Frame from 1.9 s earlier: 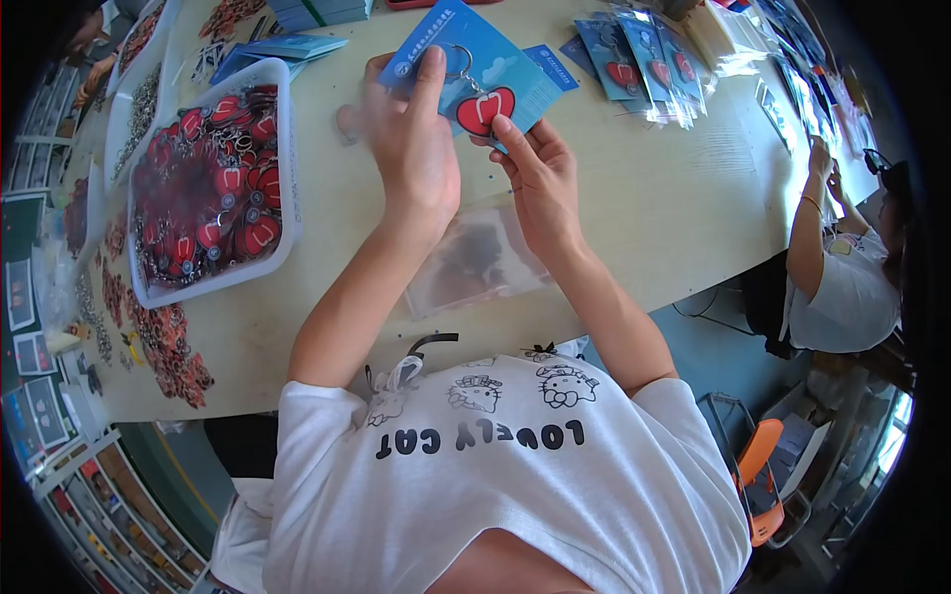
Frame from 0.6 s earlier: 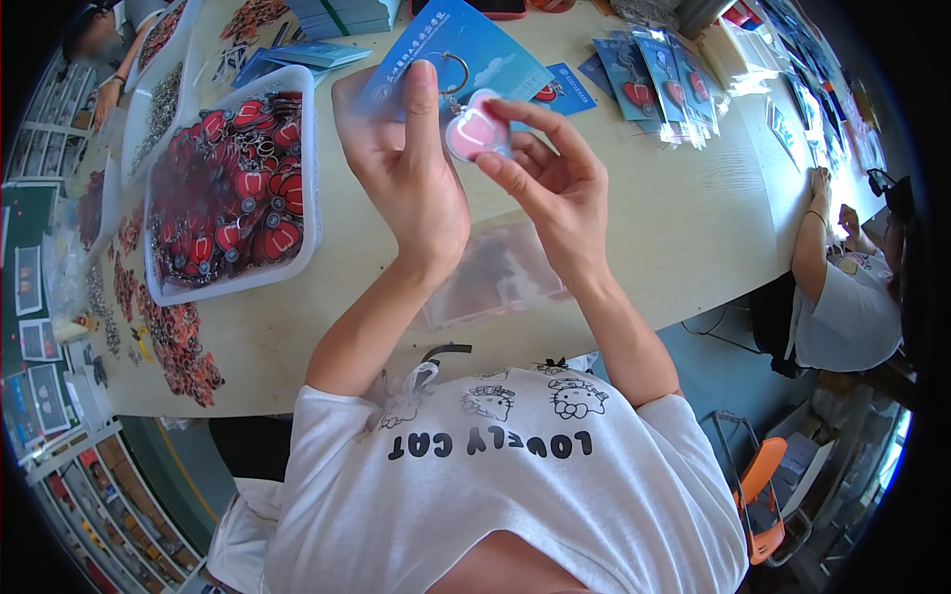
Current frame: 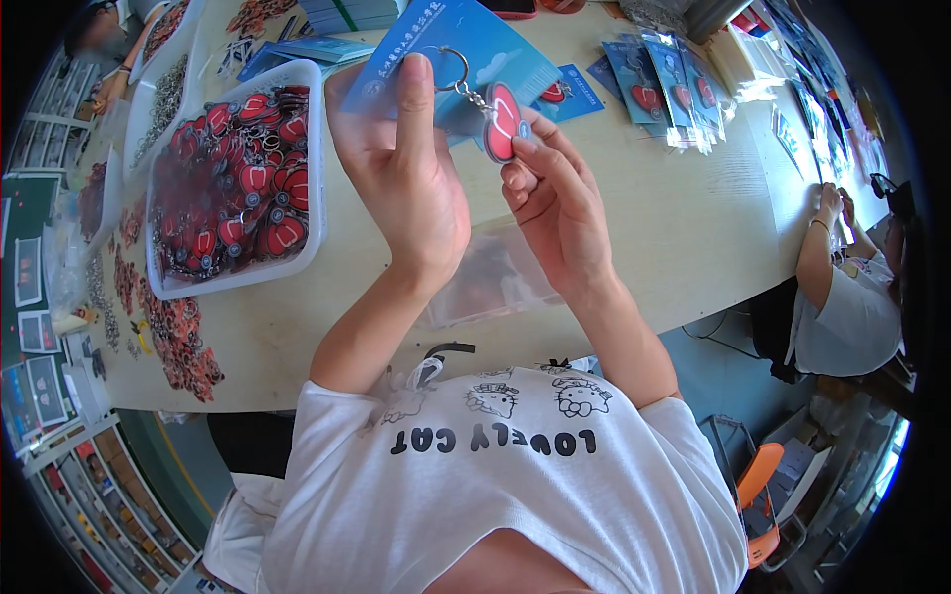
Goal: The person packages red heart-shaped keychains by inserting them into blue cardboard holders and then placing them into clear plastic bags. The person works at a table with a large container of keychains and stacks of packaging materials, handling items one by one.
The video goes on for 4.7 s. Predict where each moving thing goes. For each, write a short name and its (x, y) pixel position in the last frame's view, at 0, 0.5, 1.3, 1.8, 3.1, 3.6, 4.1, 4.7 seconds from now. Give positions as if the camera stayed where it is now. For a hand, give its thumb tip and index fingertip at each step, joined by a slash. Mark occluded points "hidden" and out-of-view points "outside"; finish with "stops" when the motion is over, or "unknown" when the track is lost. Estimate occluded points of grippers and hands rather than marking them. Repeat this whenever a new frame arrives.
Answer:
blue card with red heart keychain: (456, 68) (460, 72) (442, 78) (473, 82) (581, 207) (530, 221) (504, 239) (672, 69)
clear plastic bag: hidden hidden hidden hidden (486, 235) (486, 241) (504, 241) (673, 74)
left hand: (407, 68)/(389, 51) (407, 65)/(389, 46) (383, 54)/(377, 39) (425, 55)/(426, 53) (498, 211)/(488, 211) (502, 247)/(496, 220) (524, 242)/(518, 208) (491, 66)/(467, 51)
right hand: (537, 139)/(513, 122) (544, 122)/(533, 148) (507, 149)/(524, 117) (529, 123)/(523, 141) (633, 203)/(624, 197) (579, 211)/(581, 207) (561, 228)/(567, 217) (713, 116)/(701, 117)

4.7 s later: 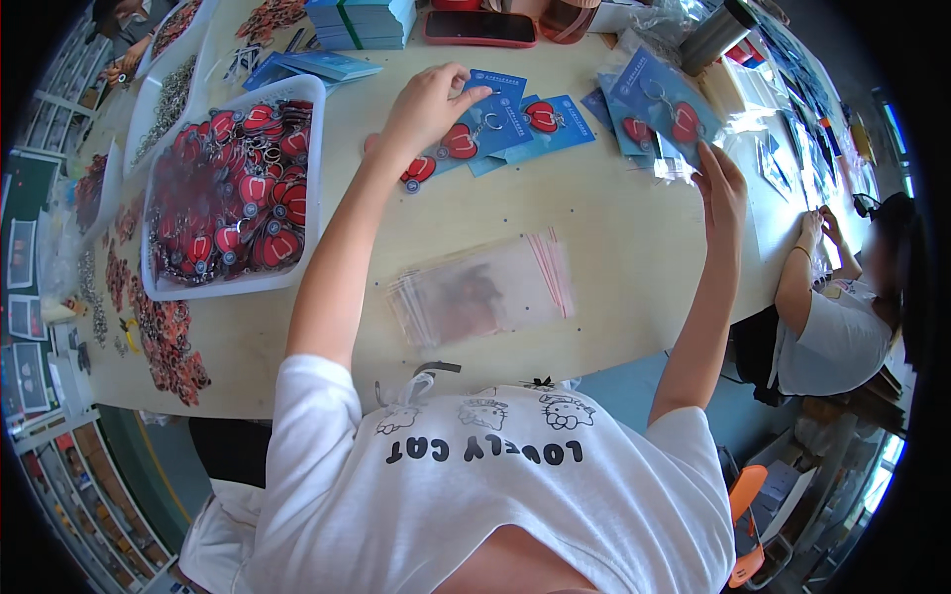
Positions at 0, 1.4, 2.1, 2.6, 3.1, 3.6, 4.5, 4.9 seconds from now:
blue card with red heart keychain: (664, 104) hidden (647, 113) (647, 113) (647, 113) (647, 113) (647, 113) hidden
blue card with red heart keychain: (475, 132) (615, 136) (616, 181) (589, 193) (574, 219) (580, 225) (509, 250) (652, 111)
blue card with red heart keychain: (495, 92) (495, 92) (495, 92) (495, 92) (495, 92) (495, 92) (495, 92) (484, 118)
clear plastic bag: hidden hidden (474, 272) (460, 270) (464, 269) (480, 263) (510, 250) (655, 116)
left hand: (491, 95)/(469, 78) (504, 239)/(490, 205) (477, 264)/(462, 232) (471, 242)/(463, 238) (479, 238)/(473, 235) (498, 235)/(491, 236) (563, 223)/(554, 214) (500, 88)/(499, 70)
right hand: (701, 149)/(690, 150) (634, 179)/(634, 166) (637, 213)/(636, 200) (624, 214)/(617, 198) (616, 220)/(607, 207) (617, 220)/(615, 216) (573, 235)/(565, 231) (691, 138)/(716, 134)

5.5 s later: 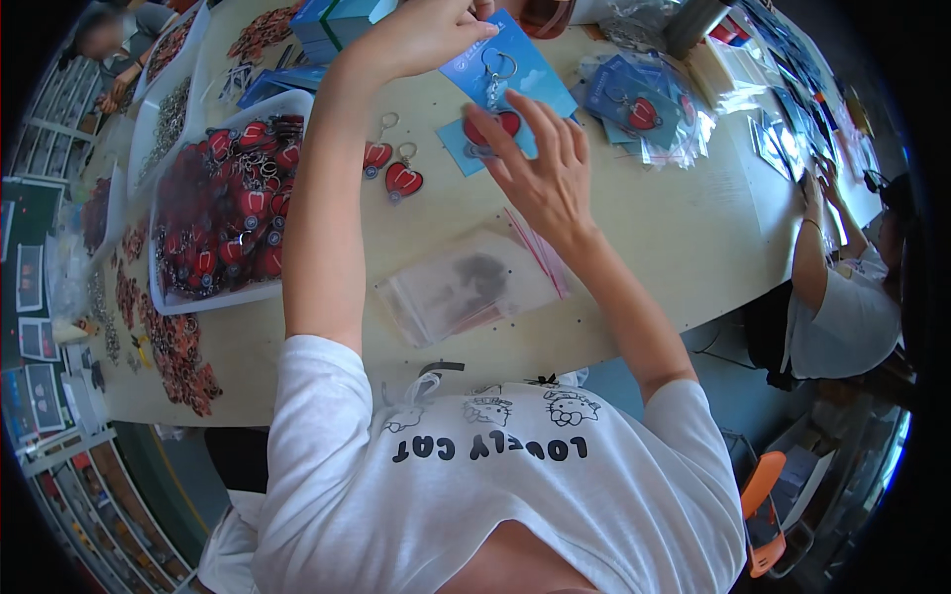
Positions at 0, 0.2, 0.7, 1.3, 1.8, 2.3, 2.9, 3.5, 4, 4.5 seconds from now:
blue card with red heart keychain: (508, 74) (524, 70) (524, 114) (585, 169) (579, 164) (553, 204) (495, 255) (479, 250) (655, 89) (653, 82)
blue card with red heart keychain: (522, 122) (522, 122) (522, 122) (522, 122) (522, 122) (522, 122) (522, 122) (522, 122) (532, 124) (544, 84)
clear plastic bag: hidden hidden hidden (473, 265) (456, 248) (460, 264) (489, 263) (484, 249) (658, 93) (656, 85)
left hand: (494, 27)/(483, 23) (500, 20)/(486, 15) (518, 61)/(507, 58) (478, 252)/(464, 226) (463, 232)/(462, 222) (483, 232)/(480, 231) (503, 242)/(504, 230) (513, 228)/(508, 216) (568, 110)/(531, 76) (536, 55)/(540, 49)
right hand: (501, 153)/(490, 113) (520, 148)/(519, 117) (567, 149)/(550, 155) (632, 183)/(621, 197) (627, 173)/(618, 185) (603, 184)/(613, 200) (535, 231)/(537, 237) (557, 228)/(554, 217) (693, 130)/(706, 131) (614, 160)/(635, 128)

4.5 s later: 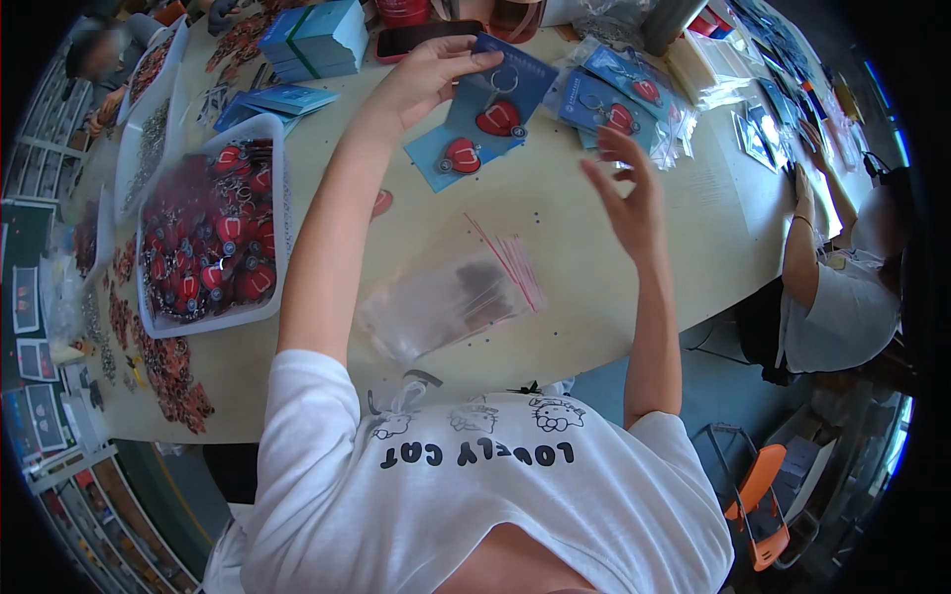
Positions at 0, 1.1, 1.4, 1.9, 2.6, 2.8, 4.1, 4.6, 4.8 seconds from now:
blue card with red heart keychain: (502, 92) (551, 156) (533, 171) (530, 167) (459, 257) (464, 254) (609, 78) (599, 73) (599, 73)
blue card with red heart keychain: (462, 151) (462, 151) (462, 151) (462, 151) (462, 151) (462, 151) (469, 157) (477, 116) (462, 115)
clear plastic bag: hidden (435, 271) (427, 273) (426, 261) (450, 265) (462, 257) (615, 82) (604, 75) (604, 75)
left hand: (494, 61)/(499, 54) (441, 259)/(422, 238) (430, 249)/(421, 250) (435, 248)/(425, 245) (458, 251)/(450, 240) (461, 255)/(456, 239) (504, 160)/(477, 103) (458, 67)/(445, 60) (428, 69)/(416, 65)
right hand: (582, 164)/(603, 129) (600, 184)/(601, 177) (583, 181)/(577, 172) (579, 168)/(572, 167) (508, 237)/(508, 226) (518, 220)/(518, 210) (635, 124)/(662, 105) (514, 154)/(504, 141) (502, 143)/(487, 141)

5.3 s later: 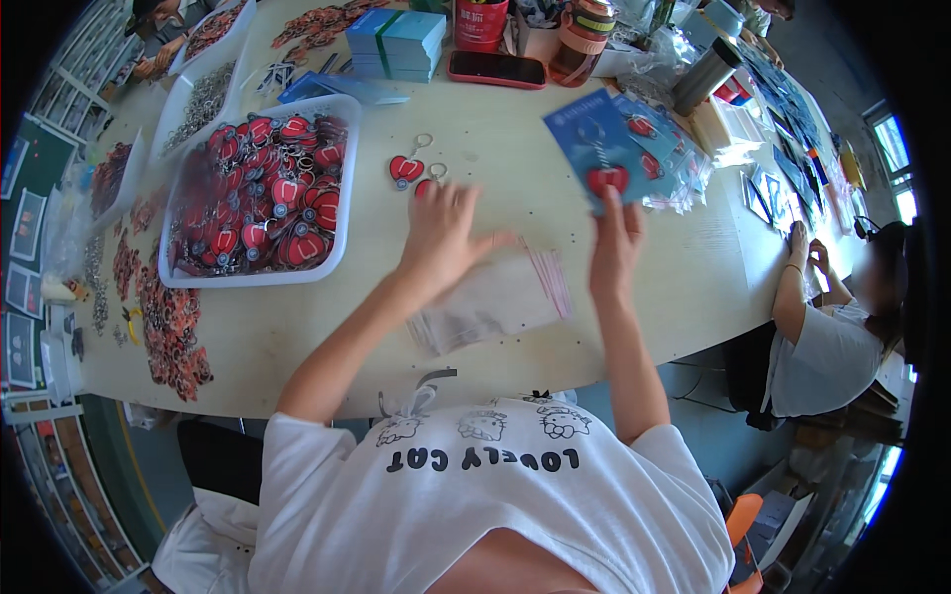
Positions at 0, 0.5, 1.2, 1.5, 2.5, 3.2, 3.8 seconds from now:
blue card with red heart keychain: (597, 150) (599, 201) (580, 185) (573, 195) (533, 229) (513, 267) (711, 168)
clear plastic bag: hidden (480, 288) (474, 262) (477, 265) (481, 257) (509, 269) (703, 165)
left hand: (495, 217)/(481, 183) (480, 277)/(474, 266) (481, 249)/(476, 250) (487, 249)/(482, 250) (512, 258)/(505, 250) (560, 253)/(560, 243) (667, 150)/(652, 121)
right hand: (609, 191)/(606, 181) (619, 232)/(617, 224) (619, 204)/(612, 192) (616, 203)/(606, 194) (575, 226)/(579, 216) (574, 258)/(570, 253) (724, 177)/(723, 173)

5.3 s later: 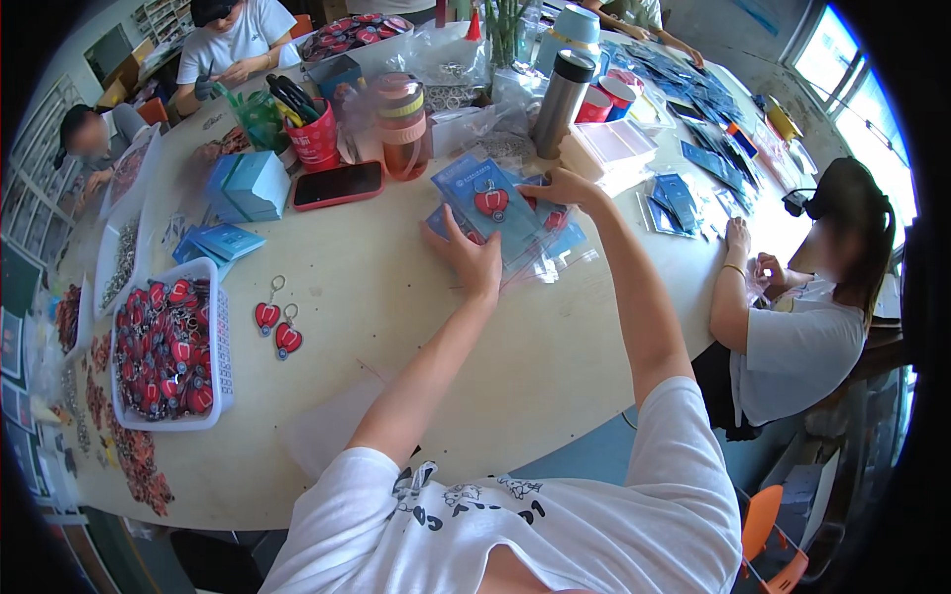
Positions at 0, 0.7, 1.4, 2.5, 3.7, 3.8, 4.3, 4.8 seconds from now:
blue card with red heart keychain: (487, 199) (486, 205) (500, 214) (631, 212) hidden hidden hidden hidden
clear plastic bag: (490, 203) (489, 210) (501, 219) (629, 216) hidden hidden hidden hidden
pile of bagged keychain cards: (502, 221) (499, 229) (498, 242) (621, 219) (681, 140) (674, 137) hidden hidden
left hand: (494, 230)/(437, 206) (490, 235)/(438, 204) (508, 247)/(463, 195) (615, 176)/(583, 127) (532, 357)/(550, 316) (531, 357)/(552, 315) (540, 338)/(556, 305) (343, 447)/(305, 390)
right hand: (515, 188)/(531, 187) (500, 202)/(497, 209) (510, 238)/(505, 224) (636, 223)/(623, 213) (667, 153)/(680, 126) (662, 148)/(683, 120) (629, 38)/(636, 20) (374, 404)/(335, 363)

